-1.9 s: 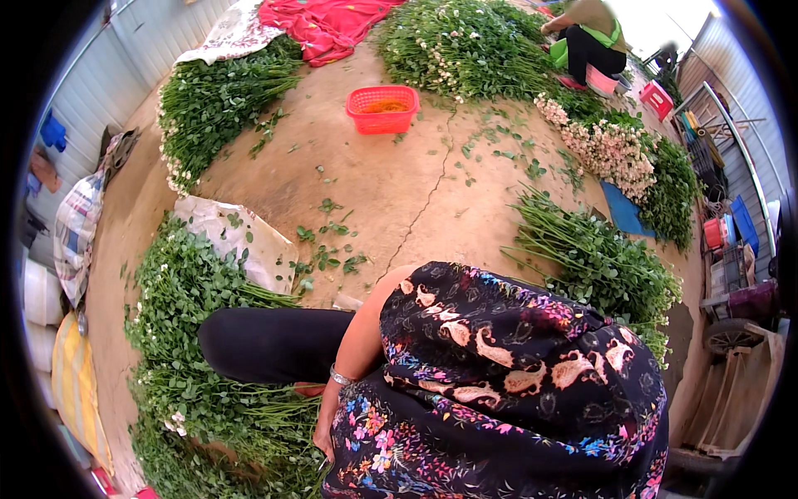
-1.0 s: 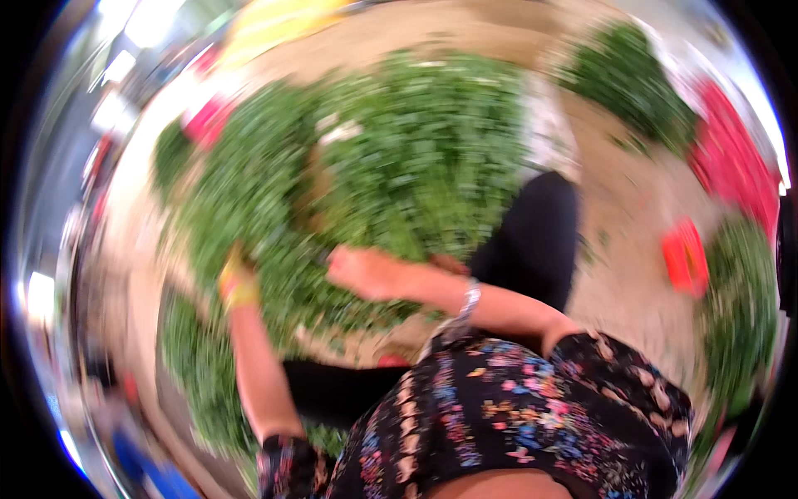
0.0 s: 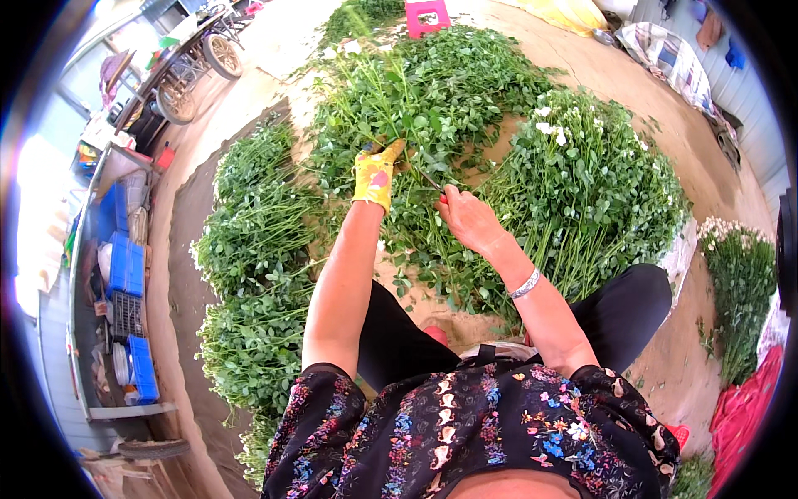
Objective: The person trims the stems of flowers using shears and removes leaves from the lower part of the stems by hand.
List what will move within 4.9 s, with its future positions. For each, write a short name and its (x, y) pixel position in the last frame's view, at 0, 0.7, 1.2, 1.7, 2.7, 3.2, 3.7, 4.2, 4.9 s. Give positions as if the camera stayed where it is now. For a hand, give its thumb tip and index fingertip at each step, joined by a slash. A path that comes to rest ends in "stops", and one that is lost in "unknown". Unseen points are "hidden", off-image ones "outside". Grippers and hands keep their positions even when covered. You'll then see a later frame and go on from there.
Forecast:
red-handled shears: (438, 190) (472, 123) (473, 98) (487, 71) (447, 123) (436, 133) (435, 127) (438, 125) (443, 127)
leafy white spray rose stem: (387, 125) (396, 130) (406, 138) (375, 131) (371, 129) (386, 129) stops
left hand: (402, 144)/(396, 137) (400, 148)/(400, 140) (407, 171)/(411, 155) (385, 149)/(383, 142) (389, 145)/(386, 138) stops
right hand: (438, 205)/(452, 200) (463, 136)/(471, 132) (453, 98)/(458, 95) (477, 83)/(490, 77) (437, 135)/(444, 119) (428, 136)/(430, 145) (429, 134)/(432, 145) (433, 134)/(427, 135) (433, 134)/(442, 146)

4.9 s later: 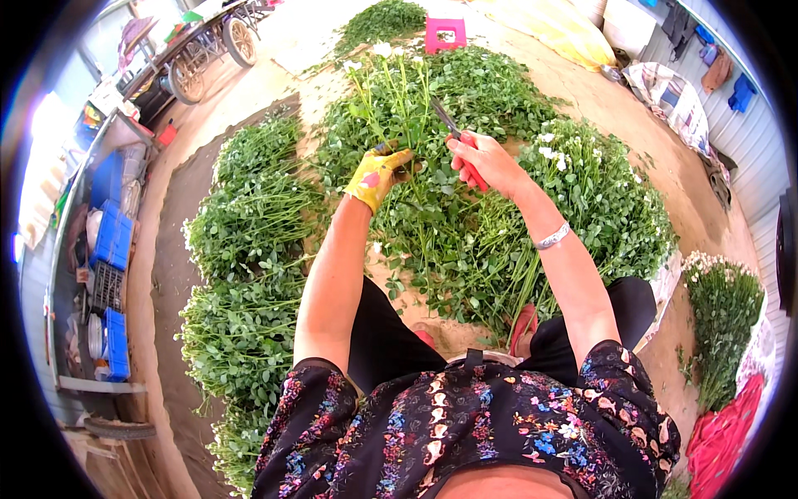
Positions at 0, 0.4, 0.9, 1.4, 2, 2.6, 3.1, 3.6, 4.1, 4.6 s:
red-handled shears: (460, 137) (463, 130) (453, 125) (443, 123) (431, 113) (429, 89) (420, 89) (445, 105) (467, 121) (455, 143)
leafy white spray rose stem: (401, 130) (398, 130) (400, 130) (400, 129) (400, 131) (402, 131) (394, 133) (374, 125) (401, 135) (414, 132)
left hand: (409, 153)/(406, 143) (409, 152)/(406, 144) (412, 151)/(409, 143) (411, 150)/(404, 140) (413, 151)/(406, 141) (410, 152)/(405, 145) (401, 154)/(394, 145) (391, 152)/(385, 151) (412, 154)/(410, 150) (430, 157)/(424, 148)
right hand: (452, 142)/(457, 155) (452, 139)/(454, 148) (444, 137)/(457, 140) (436, 134)/(452, 132) (427, 122)/(442, 123) (445, 96)/(449, 92) (442, 94)/(444, 97) (436, 109)/(445, 107) (473, 141)/(481, 137) (464, 152)/(470, 140)

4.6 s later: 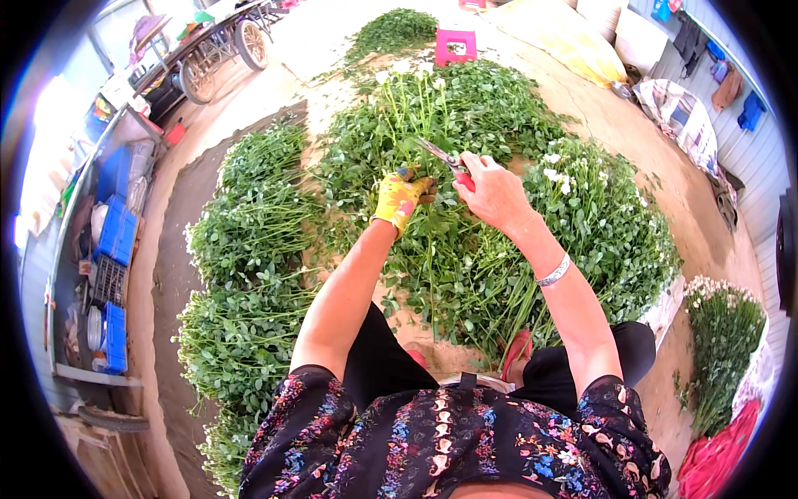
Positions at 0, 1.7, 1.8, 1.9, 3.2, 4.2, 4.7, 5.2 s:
red-handled shears: (454, 167) (467, 158) (469, 159) (471, 161) (440, 211) (403, 189) (392, 198) (381, 211)
leafy white spray rose stem: (414, 152) (439, 161) (441, 162) (446, 163) (337, 181) (286, 133) outside outside
left hand: (429, 178)/(424, 168) (441, 190)/(436, 178) (444, 190)/(439, 179) (444, 193)/(441, 181) (314, 161)/(318, 162) (321, 162)/(319, 164) outside outside
right hand: (462, 177)/(470, 165) (459, 167)/(463, 175) (459, 167)/(463, 174) (460, 171)/(464, 177) (441, 229)/(439, 222) (404, 200)/(400, 194) (391, 212)/(384, 207) (389, 229)/(378, 223)

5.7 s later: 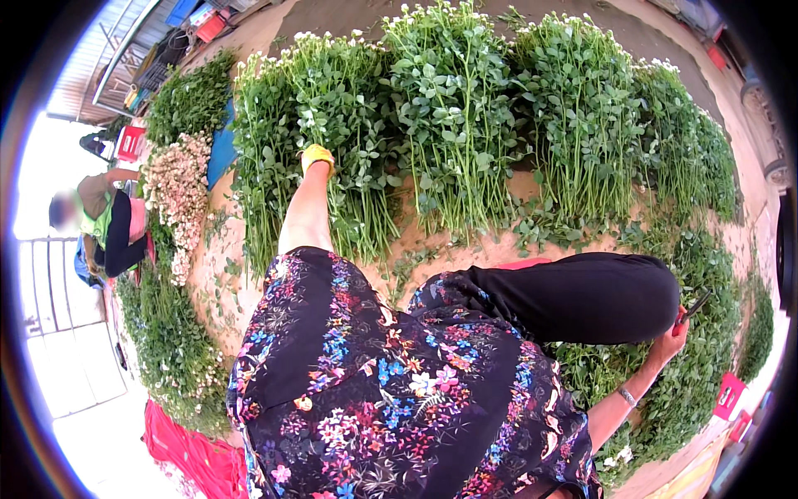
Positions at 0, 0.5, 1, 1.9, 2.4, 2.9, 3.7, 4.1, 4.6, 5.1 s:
red-handled shears: (685, 317) (692, 304) (668, 357) hidden hidden hidden (609, 462) (611, 437) (625, 452) (640, 404)
leafy white spray rose stem: (327, 131) (346, 111) hidden hidden hidden hidden hidden hidden hidden hidden
leafy white spray rose stem: hidden hidden hidden hidden hidden hidden (613, 417) (609, 398) (676, 434) (683, 379)
leafy white spray rose stem: hidden hidden hidden hidden hidden hidden (615, 432) (612, 418) (674, 458) (676, 413)
left hand: (333, 172)/(324, 162) (349, 148)/(352, 145) (691, 213)/(689, 203) (697, 369)/(698, 357) (704, 344)/(705, 340) (687, 351)/(688, 347) (655, 399)/(657, 396) (601, 386)/(610, 388) (650, 408)/(652, 408) (644, 383)/(653, 384)
right hand: (674, 314)/(679, 305) (680, 297)/(686, 288) (670, 344)/(676, 341) (630, 420)/(629, 419) (657, 371)/(655, 370) (622, 438)/(619, 437) (615, 444)/(616, 456) (616, 421)/(619, 433) (632, 441)/(635, 447) (640, 390)/(648, 398)

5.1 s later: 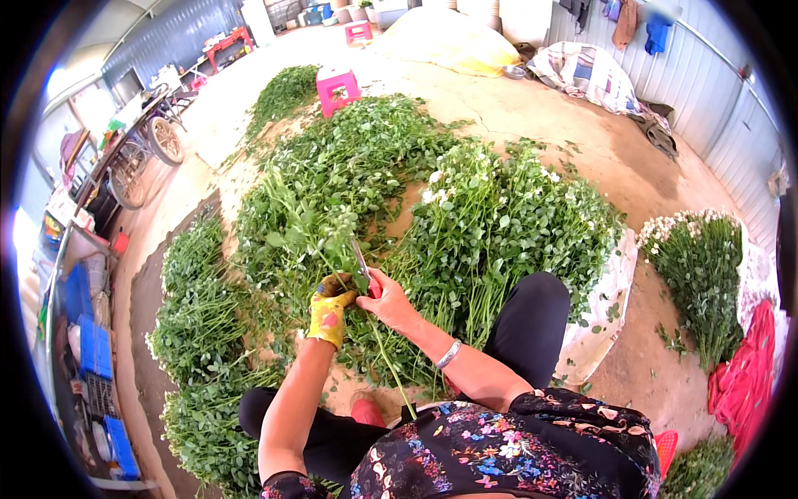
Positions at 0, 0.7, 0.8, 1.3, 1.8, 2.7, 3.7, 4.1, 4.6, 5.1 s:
red-handled shears: (369, 278) (380, 291) (392, 300) (395, 260) (364, 236) (325, 216) (327, 199) (314, 226) (320, 232) (324, 208)
leafy white spray rose stem: (318, 247) (262, 245) (248, 239) (254, 223) (278, 240) (296, 247) (268, 214) (267, 216) (270, 227) (287, 222)
leafy white spray rose stem: (334, 249) (336, 259) (346, 268) (350, 255) (360, 276) stops
left hand: (352, 291)/(347, 275) (309, 263)/(304, 251) (297, 262)/(295, 252) (281, 257)/(286, 245) (311, 275)/(325, 270) (319, 277)/(331, 275) (289, 246)/(304, 236) (289, 248)/(305, 240) (295, 245)/(302, 238) (307, 249)/(313, 243)
right hand: (357, 299)/(359, 271) (381, 303)/(377, 286) (392, 309)/(390, 296) (391, 268)/(393, 253) (357, 255)/(358, 234) (332, 222)/(336, 211) (328, 214)/(335, 201) (318, 239)/(321, 225) (322, 238)/(325, 231) (324, 222)/(324, 207)

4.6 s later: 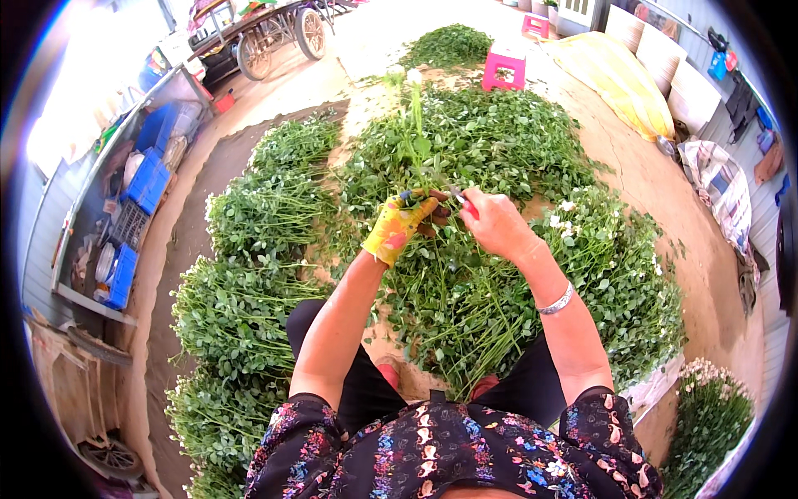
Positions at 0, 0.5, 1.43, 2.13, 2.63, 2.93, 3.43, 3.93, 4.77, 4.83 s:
red-handled shears: (465, 202) (484, 184) (497, 170) (524, 164) (532, 164) (524, 176) (545, 178) (567, 209) (501, 256) (501, 253)
leafy white spray rose stem: (418, 168) (435, 173) (432, 183) (377, 165) (209, 304) (218, 334) (224, 321) hidden hidden hidden
leafy white spray rose stem: (474, 259) (474, 259) (474, 259) (474, 259) hidden hidden hidden hidden (451, 217) (451, 206)
left hand: (434, 200)/(442, 196) (441, 210)/(448, 207) (429, 210)/(430, 205) (381, 178)/(380, 187) (196, 286)/(200, 282) (208, 325)/(209, 322) (216, 300)/(219, 299) (234, 310)/(232, 315) (273, 270)/(265, 255) (299, 257)/(298, 242)
right hand: (465, 209)/(470, 205) (478, 197)/(484, 183) (495, 182)/(501, 161) (513, 168)/(520, 154) (517, 168)/(518, 148) (512, 178)/(512, 159) (539, 192)/(537, 171) (556, 212)/(556, 194) (491, 264)/(501, 248) (489, 261)/(503, 242)

